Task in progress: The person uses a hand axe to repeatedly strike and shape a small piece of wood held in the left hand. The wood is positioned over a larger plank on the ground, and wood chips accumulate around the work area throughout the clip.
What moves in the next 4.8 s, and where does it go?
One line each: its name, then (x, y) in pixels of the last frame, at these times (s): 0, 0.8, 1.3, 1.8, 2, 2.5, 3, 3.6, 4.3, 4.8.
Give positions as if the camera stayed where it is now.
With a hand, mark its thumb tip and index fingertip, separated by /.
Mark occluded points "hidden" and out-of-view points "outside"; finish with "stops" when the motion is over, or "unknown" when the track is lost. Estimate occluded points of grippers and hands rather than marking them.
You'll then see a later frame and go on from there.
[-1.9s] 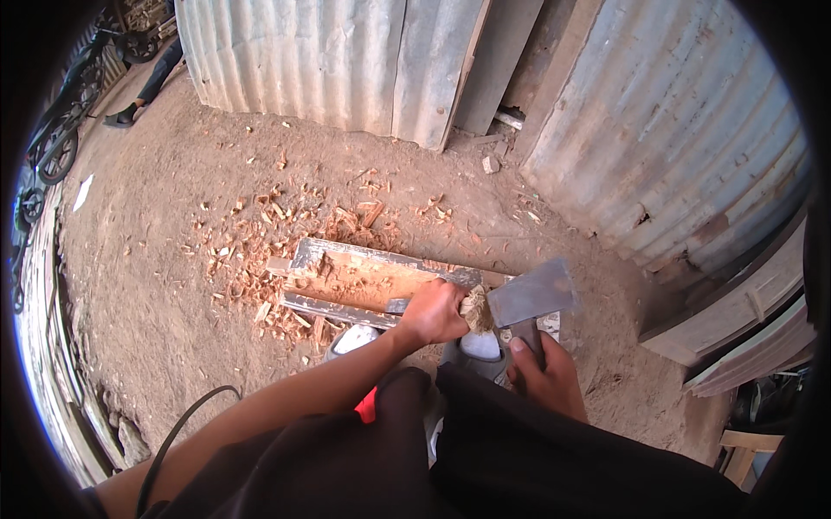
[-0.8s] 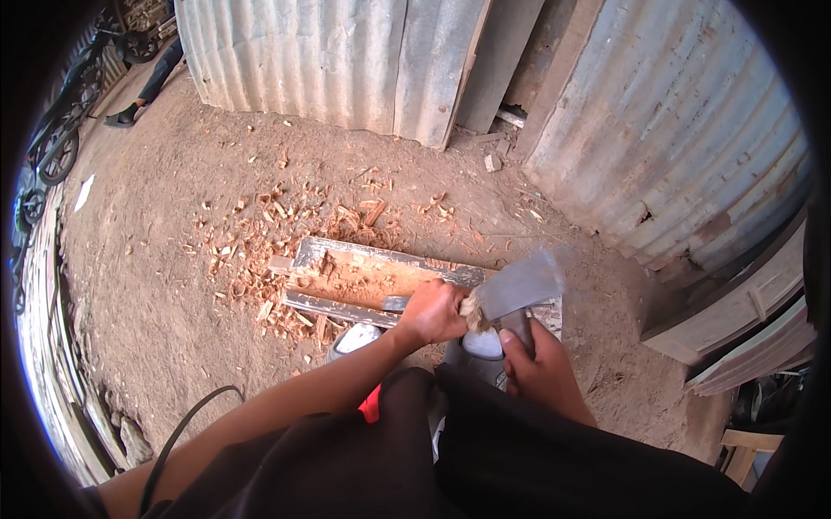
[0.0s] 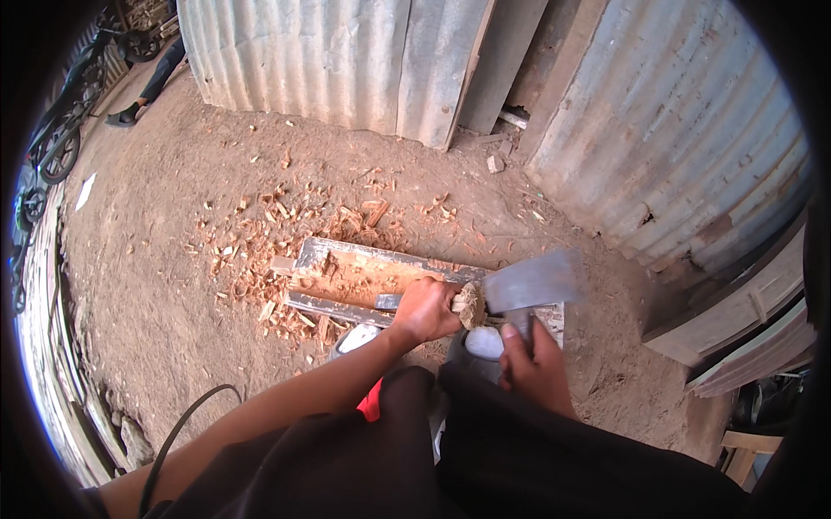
hand axe with steel head: (522, 301) (518, 285) (506, 299) (522, 287) (504, 293) (505, 298) (507, 283) (511, 291) (495, 279) (493, 277)
chisel with frayed wooden handle: (448, 304) (440, 302) (440, 303) (438, 297) (436, 301) (435, 302) (436, 301) (427, 291) stops
left hand: (463, 312)/(455, 302) (460, 309)/(447, 297) (453, 310)/(444, 300) (442, 304)/(439, 296) (442, 309)/(439, 299) (441, 307)/(438, 299) (439, 307)/(437, 299) (434, 300)/(435, 289) stops
right hand: (507, 329)/(508, 344) (499, 317)/(498, 333) (496, 326)/(496, 342) (501, 320)/(500, 335) (496, 324)/(497, 339) (499, 328)/(500, 345) (498, 315)/(497, 329) (497, 324)/(496, 340) (487, 311)/(488, 324) (484, 308)/(484, 324)

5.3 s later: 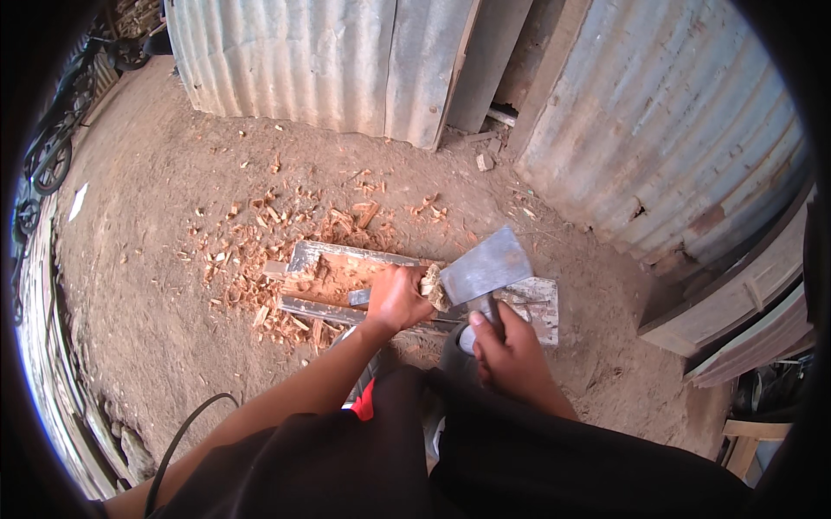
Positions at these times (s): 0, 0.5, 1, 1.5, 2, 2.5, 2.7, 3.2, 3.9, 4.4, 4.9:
hand axe with steel head: (483, 283) (492, 277) (496, 264) (494, 270) (477, 271) (486, 275) (496, 279) (496, 268) (491, 277) (498, 271) (472, 275)
left hand: (428, 300)/(423, 286) (430, 288)/(423, 277) (420, 293)/(414, 284) (420, 300)/(416, 289) (420, 300)/(416, 292) (422, 303)/(420, 293) (422, 302)/(418, 293) (421, 302)/(420, 292) (424, 304)/(420, 292) (423, 306)/(414, 294) (425, 311)/(404, 292)
right hand: (478, 311)/(481, 328) (476, 308)/(479, 323) (472, 302)/(473, 315) (482, 304)/(483, 322) (475, 300)/(479, 313) (476, 301)/(477, 315) (481, 310)/(483, 326) (486, 295)/(484, 307) (472, 298)/(471, 313) (478, 296)/(476, 313) (467, 302)/(470, 319)

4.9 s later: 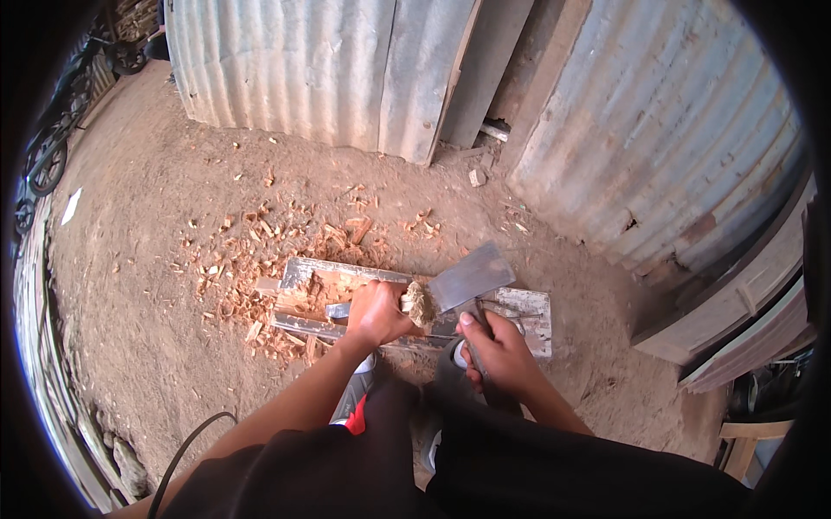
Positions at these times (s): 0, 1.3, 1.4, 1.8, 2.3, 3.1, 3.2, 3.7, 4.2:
hand axe with steel head: (467, 292) (452, 302) (463, 299) (498, 292) (508, 295) (520, 302) (491, 310) (506, 310) (521, 305)
chisel with frayed wooden handle: (397, 305) (379, 323) (380, 314) (414, 306) (424, 292) (430, 305) (424, 312) (432, 306) (447, 299)
left hand: (420, 327)/(398, 307) (395, 330)/(388, 317) (397, 322)/(391, 310) (432, 314)/(423, 303) (428, 301)/(424, 295) (436, 312)/(435, 304) (428, 318)/(429, 309) (439, 313)/(442, 302) (468, 312)/(457, 301)
right hand: (462, 318)/(466, 335) (444, 332)/(447, 347) (453, 327)/(452, 343) (486, 325)/(484, 342) (489, 327)/(488, 341) (492, 330)/(491, 345) (485, 340)/(487, 354) (494, 348)/(500, 355) (502, 346)/(500, 348)

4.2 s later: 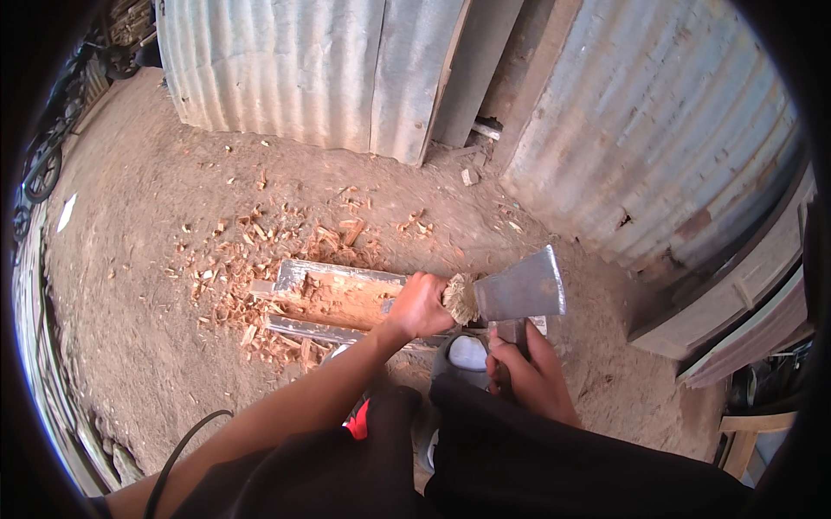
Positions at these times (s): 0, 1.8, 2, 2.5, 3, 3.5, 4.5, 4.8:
hand axe with steel head: (513, 304) (517, 284) (522, 282) (510, 302) (504, 311) (509, 296) stops
left hand: (462, 312)/(450, 301) (442, 301)/(437, 295) (435, 301)/(429, 296) (439, 311)/(436, 307) (435, 309)/(433, 305) (434, 302)/(430, 298) (438, 308)/(434, 304) (437, 308)/(437, 304)
right hand: (495, 344)/(494, 347) (502, 298)/(494, 322) (504, 295)/(494, 323) (497, 327)/(499, 351) (494, 333)/(496, 360) (499, 312)/(497, 339) (497, 319)/(496, 344) (498, 317)/(501, 347)

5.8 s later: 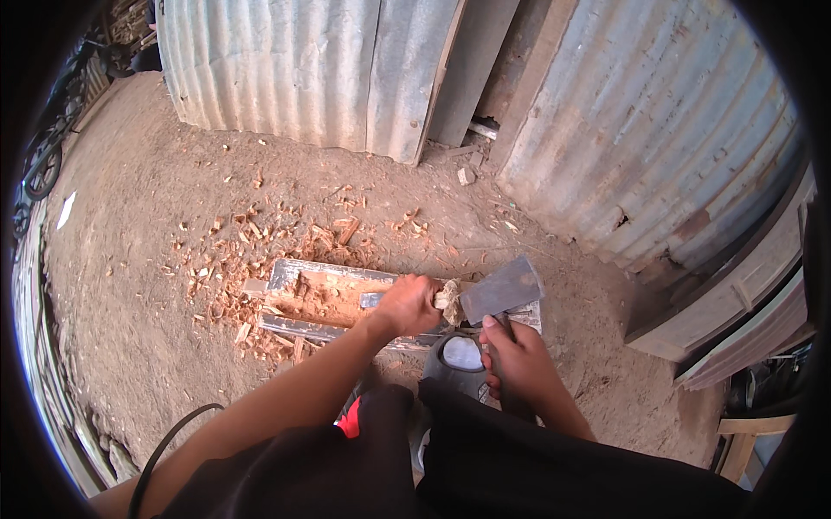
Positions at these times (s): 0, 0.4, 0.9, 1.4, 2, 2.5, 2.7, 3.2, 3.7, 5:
hand axe with steel head: (497, 306) (498, 313) (497, 304) (499, 311) (494, 298) (503, 301) (501, 307) (500, 309) (501, 304) (501, 290)
right hand: (487, 321)/(485, 347) (487, 325)/(484, 353) (486, 320)/(486, 348) (494, 323)/(489, 347) (479, 311)/(477, 338) (484, 318)/(480, 345) (489, 323)/(488, 350) (489, 325)/(487, 353) (491, 318)/(485, 344) (480, 302)/(474, 328)

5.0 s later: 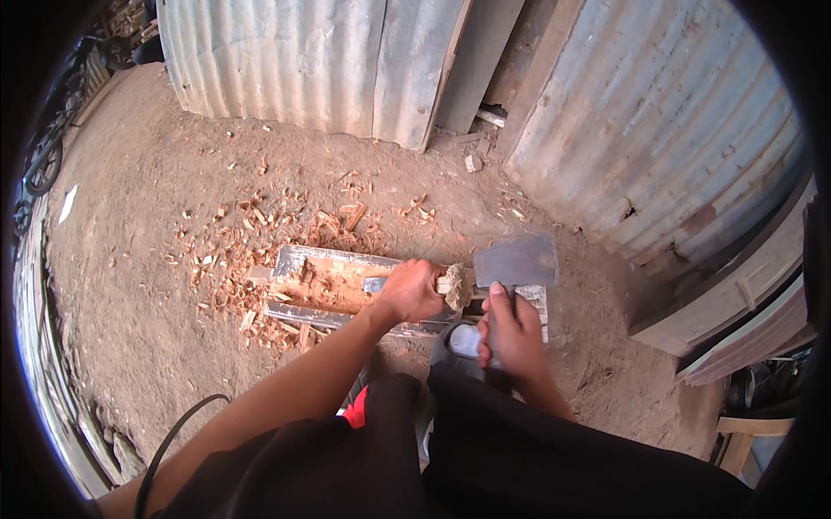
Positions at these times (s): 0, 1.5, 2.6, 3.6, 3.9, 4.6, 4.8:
hand axe with steel head: (509, 278) (503, 290) (501, 288) (487, 292) (479, 284) (474, 286) (504, 303)
chisel with frayed wooden handle: (432, 285) (429, 285) (425, 288) (421, 288) (417, 289) (396, 273) (400, 282)
left hand: (438, 295)/(438, 289) (434, 294)/(433, 288) (427, 295)/(428, 288) (421, 299)/(422, 293) (420, 299)/(419, 291) (399, 285)/(397, 280) (407, 292)/(401, 284)
right hand: (489, 290)/(482, 316) (495, 295)/(489, 320) (491, 296)/(489, 324) (474, 303)/(473, 327) (470, 295)/(474, 321) (465, 302)/(467, 326) (497, 314)/(492, 342)

